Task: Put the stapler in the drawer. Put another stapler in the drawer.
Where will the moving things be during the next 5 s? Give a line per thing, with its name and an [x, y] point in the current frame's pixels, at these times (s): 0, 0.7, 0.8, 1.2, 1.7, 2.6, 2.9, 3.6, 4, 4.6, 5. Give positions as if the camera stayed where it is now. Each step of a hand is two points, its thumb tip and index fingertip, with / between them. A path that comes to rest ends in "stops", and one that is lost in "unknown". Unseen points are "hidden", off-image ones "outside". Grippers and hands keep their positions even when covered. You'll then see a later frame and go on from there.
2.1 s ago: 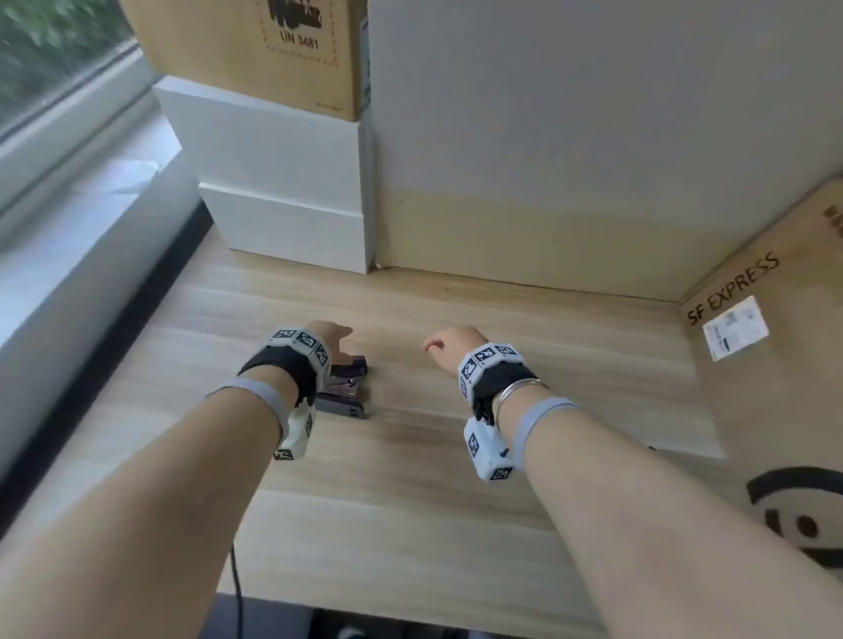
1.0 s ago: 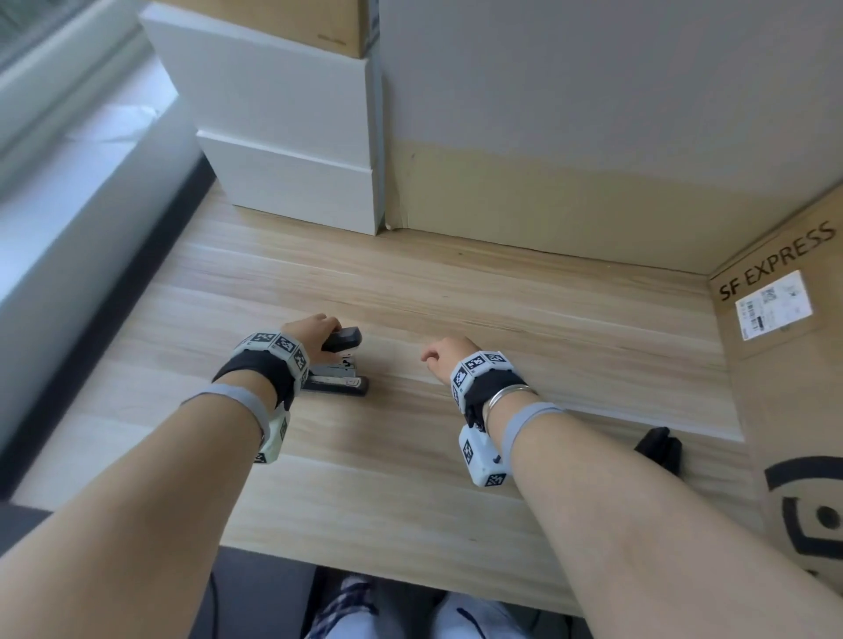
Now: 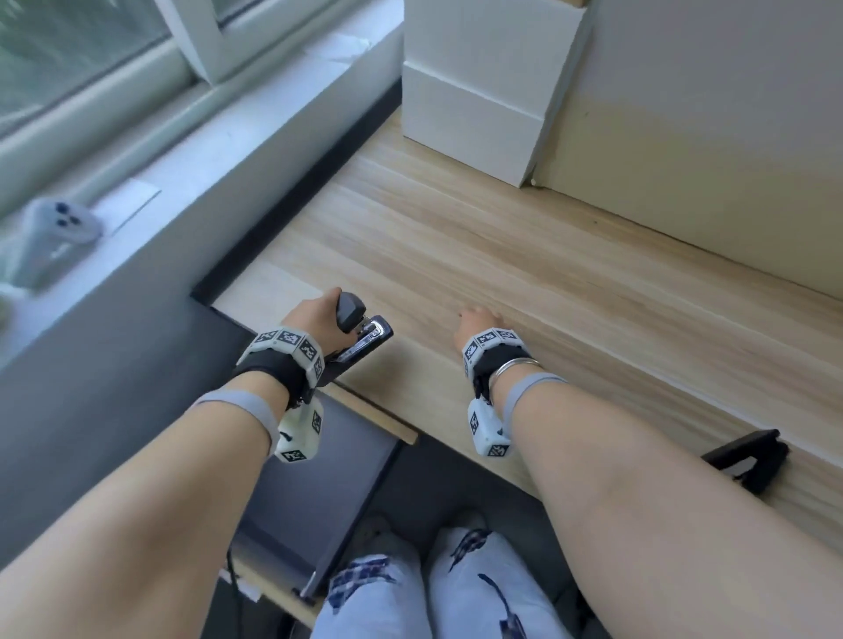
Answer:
black and silver stapler: [353, 336] [244, 437] [252, 436] [280, 428] [285, 427] [274, 438] stops
slim black stapler: [751, 461] [751, 461] [751, 461] [751, 461] [751, 461] [751, 461] [751, 461] [751, 461] [713, 459] [651, 388] [566, 350]
left hand: [356, 331]/[337, 303] [248, 443]/[226, 435] [253, 447]/[235, 435] [284, 437]/[263, 417] [291, 439]/[271, 429] [284, 374]/[284, 377] [353, 337]/[353, 340] [562, 348]/[564, 350] [592, 357]/[596, 360] [623, 382]/[612, 370] [586, 356]/[567, 347]
right hand: [466, 331]/[463, 315] [387, 354]/[393, 318] [387, 354]/[394, 318] [386, 357]/[394, 319] [385, 358]/[394, 321] [388, 359]/[395, 323] [435, 362]/[434, 343] [744, 466]/[725, 430] [748, 474]/[728, 430] [655, 401]/[666, 395] [568, 377]/[578, 359]

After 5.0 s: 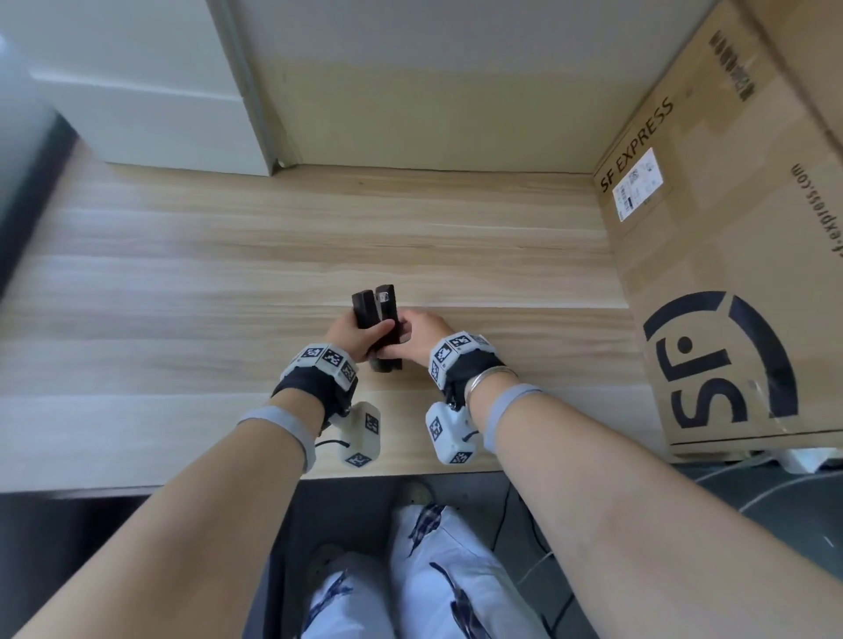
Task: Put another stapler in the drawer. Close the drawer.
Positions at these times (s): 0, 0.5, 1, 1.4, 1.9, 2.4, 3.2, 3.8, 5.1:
slim black stapler: [378, 323] [244, 397] [130, 524] [141, 554] [197, 562] [215, 544] [198, 562] [198, 562] hidden
gray drawer with wooden front: [267, 580] [267, 580] [267, 580] [267, 580] [267, 580] [267, 580] [267, 580] [217, 584] [217, 481]
left hand: [389, 324]/[376, 320] [253, 395]/[240, 386] [141, 522]/[134, 509] [158, 557]/[145, 546] [201, 584]/[191, 570] [221, 567]/[205, 556] outside outside [184, 486]/[185, 498]
right hand: [377, 355]/[385, 329] [323, 351]/[326, 344] [263, 386]/[260, 351] [261, 390]/[259, 351] [264, 391]/[260, 351] [266, 392]/[260, 351] [267, 393]/[259, 353] [267, 395]/[259, 354] [257, 398]/[258, 356]

